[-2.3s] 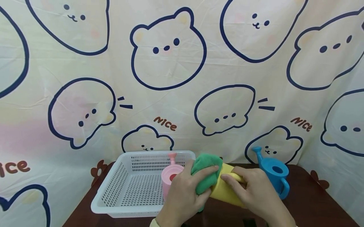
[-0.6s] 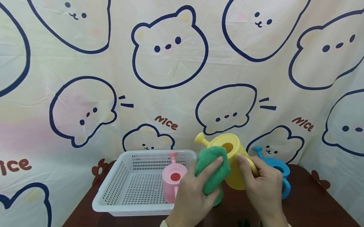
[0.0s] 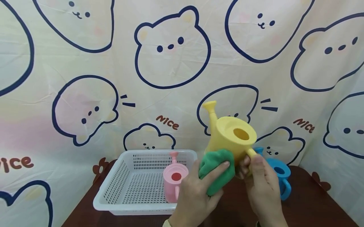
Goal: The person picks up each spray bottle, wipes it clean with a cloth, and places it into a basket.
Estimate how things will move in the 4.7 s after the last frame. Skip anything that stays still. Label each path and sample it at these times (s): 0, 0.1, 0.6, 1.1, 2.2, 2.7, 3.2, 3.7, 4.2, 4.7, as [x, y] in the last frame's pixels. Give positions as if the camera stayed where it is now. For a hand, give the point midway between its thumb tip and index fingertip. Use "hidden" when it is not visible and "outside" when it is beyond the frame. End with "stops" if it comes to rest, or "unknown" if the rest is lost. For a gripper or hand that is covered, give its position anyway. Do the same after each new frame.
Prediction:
green cloth: [217, 170] [218, 170] [215, 171] [211, 172] [209, 187] [208, 183] [202, 176] [203, 189] [206, 191] [201, 189]
yellow watering can: [231, 141] [233, 139] [248, 135] [247, 140] hidden [245, 187] [240, 194] [242, 201] [247, 200] [238, 200]
left hand: [221, 175] [221, 176] [220, 174] [213, 168] [213, 178] [211, 176] [209, 175] [216, 185] [218, 194] [215, 187]
right hand: [244, 161] [248, 161] [276, 161] [271, 158] unknown

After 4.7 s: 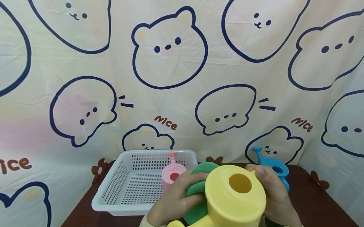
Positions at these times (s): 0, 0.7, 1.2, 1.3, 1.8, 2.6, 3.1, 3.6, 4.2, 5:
green cloth: [198, 189] [192, 173] [195, 175] [195, 174] [200, 195] [203, 186] [204, 181] [205, 180] [196, 174] [102, 162]
yellow watering can: [234, 200] [226, 192] [229, 184] [229, 183] [237, 174] [243, 162] [244, 157] [243, 156] [222, 155] [137, 168]
left hand: [212, 187] [200, 171] [200, 168] [201, 168] [204, 175] [207, 172] [209, 171] [210, 172] [198, 166] [102, 149]
right hand: [249, 177] [248, 175] [255, 170] [256, 169] [268, 165] [273, 160] [273, 160] [271, 160] [241, 160] [144, 177]

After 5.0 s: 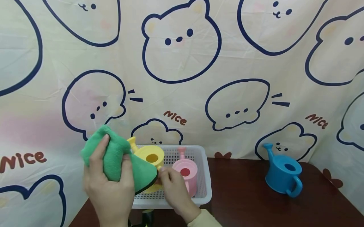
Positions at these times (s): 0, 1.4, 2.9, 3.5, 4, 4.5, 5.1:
green cloth: [117, 159] [148, 157] [174, 157] [187, 161] [194, 162] [194, 165] [196, 166]
yellow watering can: [151, 165] [156, 177] stops
blue watering can: [283, 175] [283, 175] [290, 159] [271, 149] [265, 150] [270, 159] [280, 164]
left hand: [116, 145] [146, 144] [176, 147] [190, 153] [195, 155] [198, 159] [202, 163]
right hand: [155, 173] [274, 160] [303, 165] [289, 162] [281, 164] [282, 169] [282, 171]

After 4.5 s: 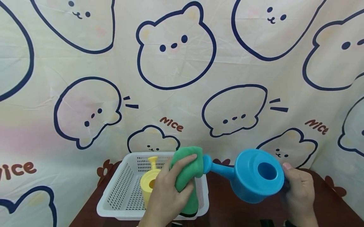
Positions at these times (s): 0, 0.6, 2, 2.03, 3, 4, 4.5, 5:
blue watering can: [257, 175] [258, 178] [260, 176] [260, 176] [258, 173] [244, 171] [240, 171] [239, 169]
left hand: [192, 167] [196, 171] [195, 172] [195, 172] [198, 172] [189, 165] [192, 165] [193, 164]
right hand: [281, 177] [281, 180] [287, 179] [287, 179] [283, 176] [275, 173] [273, 174] [270, 176]

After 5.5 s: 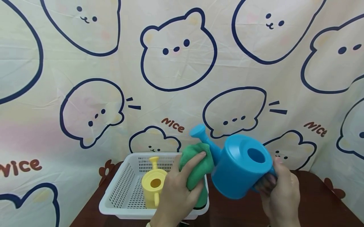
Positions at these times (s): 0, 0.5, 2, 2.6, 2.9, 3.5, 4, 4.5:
green cloth: [198, 169] [207, 173] [210, 194] [204, 203] [201, 206] [213, 184] [211, 197] [214, 188]
blue watering can: [240, 166] [249, 162] [255, 177] [253, 186] [252, 188] [257, 193] [258, 184] [257, 172]
left hand: [201, 165] [211, 172] [213, 177] [205, 178] [201, 181] [214, 194] [217, 189] [219, 179]
right hand: [271, 171] [279, 170] [280, 163] [273, 163] [270, 163] [270, 165] [277, 159] [284, 165]

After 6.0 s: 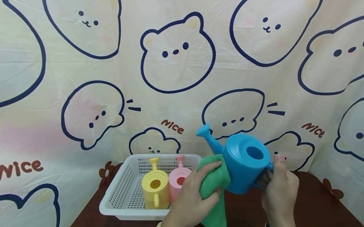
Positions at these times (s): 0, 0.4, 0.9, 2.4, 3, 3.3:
green cloth: [215, 181] [212, 179] [207, 177] [212, 178] [215, 180] [217, 181]
blue watering can: [246, 162] [242, 164] [239, 166] [247, 163] [254, 158] [249, 159]
left hand: [219, 175] [215, 172] [211, 170] [218, 174] [220, 176] [221, 176]
right hand: [270, 169] [266, 171] [263, 174] [271, 171] [280, 169] [273, 169]

